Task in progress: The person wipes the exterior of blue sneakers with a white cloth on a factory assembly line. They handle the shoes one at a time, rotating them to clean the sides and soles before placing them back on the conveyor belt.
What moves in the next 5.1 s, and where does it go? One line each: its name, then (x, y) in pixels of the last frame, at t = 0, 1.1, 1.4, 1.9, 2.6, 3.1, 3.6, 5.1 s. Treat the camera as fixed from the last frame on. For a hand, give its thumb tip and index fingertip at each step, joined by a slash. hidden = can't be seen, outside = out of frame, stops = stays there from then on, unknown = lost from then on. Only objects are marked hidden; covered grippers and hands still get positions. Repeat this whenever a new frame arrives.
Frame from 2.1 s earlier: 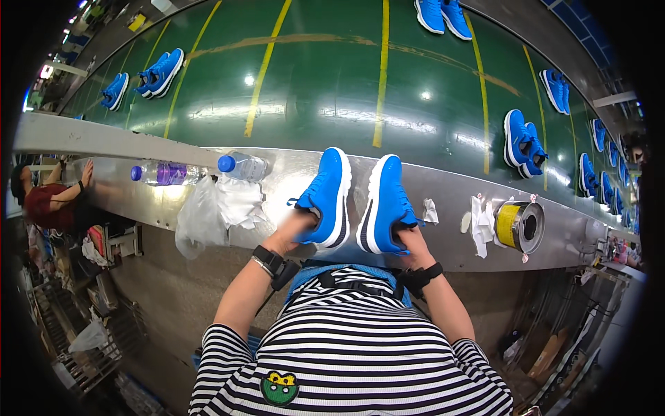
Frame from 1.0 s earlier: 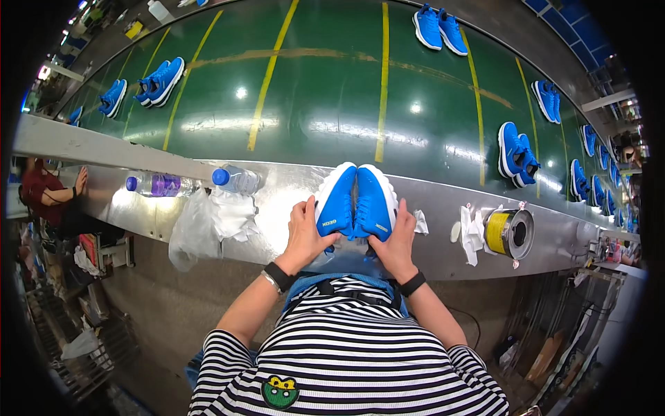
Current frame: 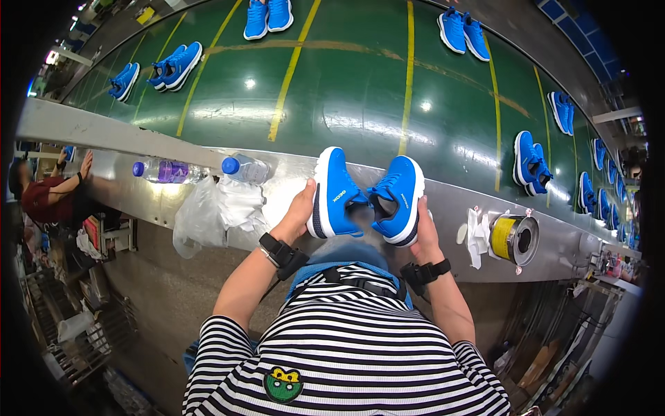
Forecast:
blue sneaker with white sole (left foot): (335, 196) (349, 187) (413, 131) (442, 108) (464, 118) (479, 126) stops
blue sneaker with white sole (right foot): (399, 200) (383, 189) (442, 130) (469, 112) (488, 126) (502, 137) stops
blue sneaker with white sole (left foot): (166, 68) (166, 68) (166, 68) (166, 68) (164, 70) (179, 74) (105, 180) (340, 208)
blue sneaker with white sole (right foot): (182, 67) (182, 67) (182, 67) (182, 67) (184, 64) (199, 64) (118, 180) (383, 213)
left hand: (311, 178)/(326, 189) (344, 211)/(339, 201) (337, 220)/(336, 212) (172, 230)/(169, 226) (203, 82)/(203, 68) (208, 86)/(208, 77) (138, 200)/(134, 182) (329, 233)/(321, 211)
right hand: (424, 196)/(405, 193) (368, 235)/(364, 220) (427, 161)/(429, 147) (423, 126)/(429, 106) (119, 149)/(133, 94) (116, 164)/(111, 105) (124, 152)/(122, 100) (388, 232)/(399, 213)

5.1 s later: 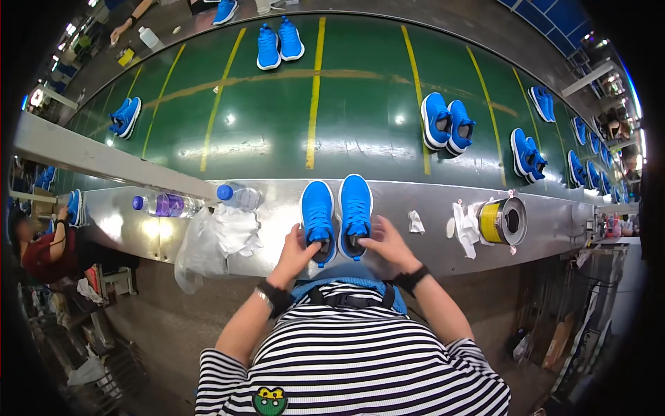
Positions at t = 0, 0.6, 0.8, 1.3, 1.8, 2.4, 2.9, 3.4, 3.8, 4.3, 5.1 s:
blue sneaker with white sole (right foot): (355, 215) (367, 224) (368, 224) (376, 219) (374, 225) (352, 237) (355, 254) (356, 251) (360, 243) (357, 246) (366, 241)
small white cloth: (416, 222) (416, 222) (416, 222) (416, 222) (416, 222) (416, 222) (357, 214) (356, 214) (383, 210) (498, 225) (394, 207)
left hand: (312, 247)/(302, 227) (311, 242)/(317, 233) (312, 245)/(318, 232) (311, 231)/(313, 213) (298, 238)/(298, 219) (348, 229)/(347, 225) (352, 239)/(347, 234) (355, 241)/(346, 236) (353, 239)/(348, 233) (343, 237)/(341, 234) (362, 235)/(354, 230)
right hand: (366, 236)/(375, 217) (374, 246)/(371, 234) (374, 248)/(370, 236) (385, 237)/(381, 228) (377, 243)/(371, 235) (398, 241)/(399, 231) (364, 215)/(362, 210) (363, 215)/(360, 213) (391, 208)/(388, 204) (503, 226)/(502, 224) (398, 213)/(398, 205)

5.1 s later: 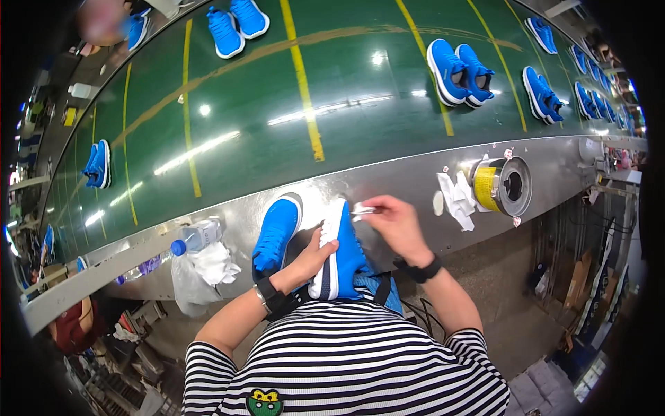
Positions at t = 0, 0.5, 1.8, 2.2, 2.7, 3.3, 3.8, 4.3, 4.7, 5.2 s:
blue sneaker with white sole (left foot): (276, 235) (276, 235) (276, 235) (276, 235) (276, 235) (276, 235) (287, 232) (287, 238) (290, 245) (289, 224)
blue sneaker with white sole (right foot): (339, 253) (341, 258) (339, 258) (338, 257) (337, 245) (331, 222) (333, 225) (347, 230) (352, 238) (339, 211)
small white cloth: (362, 210) (339, 206) (337, 205) (338, 204) (366, 190) (397, 188) stops
left hand: (336, 242)/(330, 230) (338, 244)/(330, 231) (338, 245)/(327, 232) (337, 245)/(329, 231) (330, 235)/(334, 225) (284, 260)/(282, 234) (292, 259)/(271, 223) (285, 251)/(255, 222) (279, 253)/(256, 228) (290, 256)/(259, 223)
right hand: (369, 214)/(368, 203) (341, 208)/(339, 205) (344, 214)/(340, 211) (343, 217)/(339, 216) (375, 189)/(372, 185) (344, 259)/(356, 224) (340, 249)/(356, 209) (354, 252)/(373, 213) (360, 248)/(377, 216) (351, 245)/(369, 201)

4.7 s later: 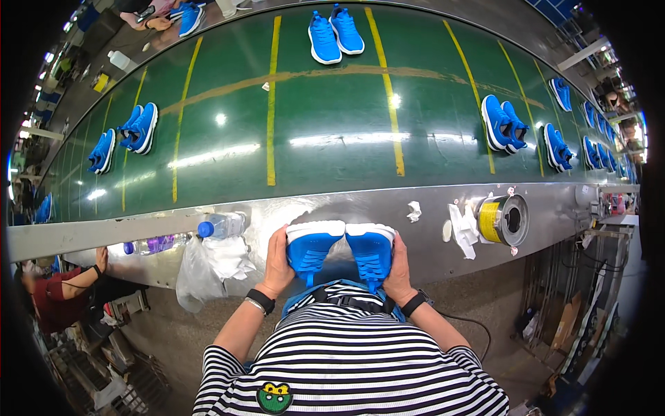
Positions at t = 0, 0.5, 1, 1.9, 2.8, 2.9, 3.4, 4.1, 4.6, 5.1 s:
blue sneaker with white sole (left foot): (313, 248) (316, 228) (318, 239) (302, 229) (306, 231) stops
blue sneaker with white sole (right foot): (370, 250) (363, 223) (359, 230) (364, 229) (356, 229) (351, 231) (344, 254) (350, 251) (374, 262) (374, 264)
small white cloth: (414, 211) (414, 211) (414, 211) (414, 211) (414, 211) (414, 211) (443, 214) (512, 219) (394, 231) (390, 216)
left hand: (299, 254)/(285, 226) (309, 259)/(290, 221) (307, 242)/(300, 226) (274, 217)/(293, 223) (307, 236)/(286, 210) (348, 231)/(329, 206) (345, 241)/(329, 230) (348, 239)/(334, 227) (374, 240)/(362, 227) (372, 248)/(360, 229)
right hand: (376, 260)/(396, 233) (369, 255)/(391, 218) (370, 244)/(381, 221) (382, 222)/(371, 219) (370, 233)/(372, 215) (370, 238)/(370, 222) (448, 215)/(448, 212) (511, 220)/(511, 219) (397, 233)/(396, 226) (390, 223)/(388, 221)

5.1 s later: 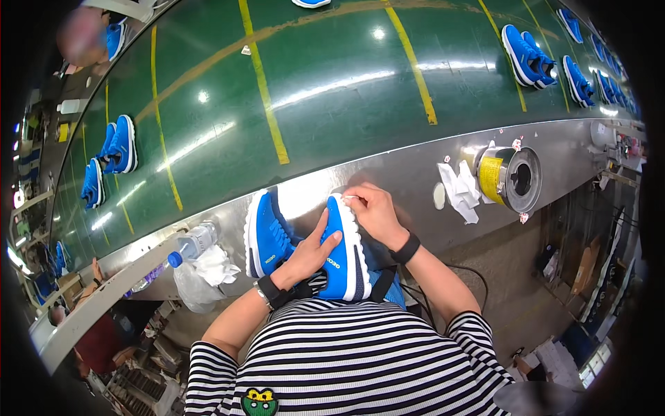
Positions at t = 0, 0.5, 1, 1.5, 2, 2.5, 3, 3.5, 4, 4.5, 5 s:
blue sneaker with white sole (right foot): (344, 251) (340, 250) (341, 249) (343, 249) (343, 251) (341, 246) (331, 212) (319, 222) (318, 227) (323, 222) (332, 207)
small white cloth: (348, 199) (351, 218) (353, 231) (350, 209) (350, 218) (382, 245) (394, 229) (359, 224) (360, 229) (355, 225) (373, 222)
left hand: (337, 236)/(325, 211) (336, 238)/(323, 213) (338, 239)/(324, 215) (342, 237)/(326, 213) (341, 238)/(326, 213) (332, 223)/(321, 204) (307, 189)/(324, 188) (319, 214)/(352, 224) (315, 217)/(353, 225) (321, 213)/(345, 217) (299, 192)/(327, 184)
right hand: (351, 206)/(349, 202) (354, 220)/(351, 217) (354, 227)/(351, 226) (350, 208)/(348, 206) (354, 219)/(351, 217) (386, 240)/(380, 238) (399, 226)/(393, 217) (365, 224)/(360, 214) (363, 229)/(361, 218) (356, 224)/(357, 217) (373, 223)/(368, 218)

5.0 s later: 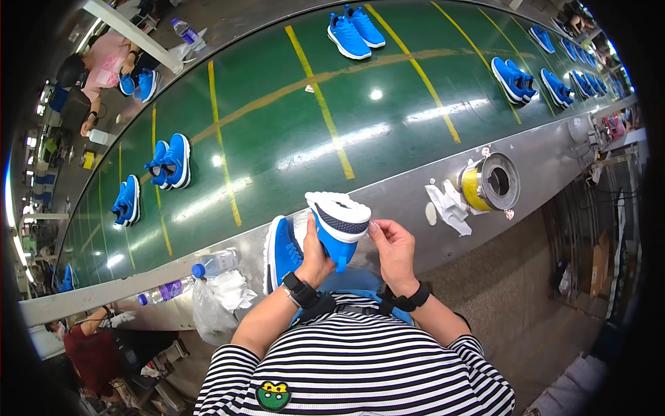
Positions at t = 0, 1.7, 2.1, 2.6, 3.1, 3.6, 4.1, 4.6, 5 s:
blue sneaker with white sole (left foot): (281, 253) (284, 248) (276, 225) (318, 166) (372, 110) stops
blue sneaker with white sole (right foot): (339, 225) (356, 228) (350, 226) (374, 163) (400, 102) stops
blue sneaker with white sole (left foot): (159, 162) (159, 162) (159, 162) (159, 162) (159, 162) (167, 146) (237, 205) (269, 254) (261, 261)
blue sneaker with white sole (right foot): (177, 161) (177, 161) (177, 161) (177, 161) (177, 161) (187, 140) (277, 210) (311, 242) (305, 248)
small white cloth: (371, 224) (398, 229) stops
left hand: (312, 212)/(335, 207) (268, 242)/(283, 237) (268, 229)/(291, 224) (300, 162)/(325, 160) (350, 134)/(339, 119) (208, 180)/(199, 167) (296, 262)/(294, 244) (294, 264)/(280, 249) (283, 268)/(287, 257)
right hand: (371, 225)/(367, 224) (366, 240)/(372, 222) (368, 222)/(366, 220) (390, 164)/(392, 162) (408, 123)/(424, 114) (399, 159)/(399, 154) (315, 241)/(328, 210) (339, 255)/(347, 227) (346, 251)/(340, 241)

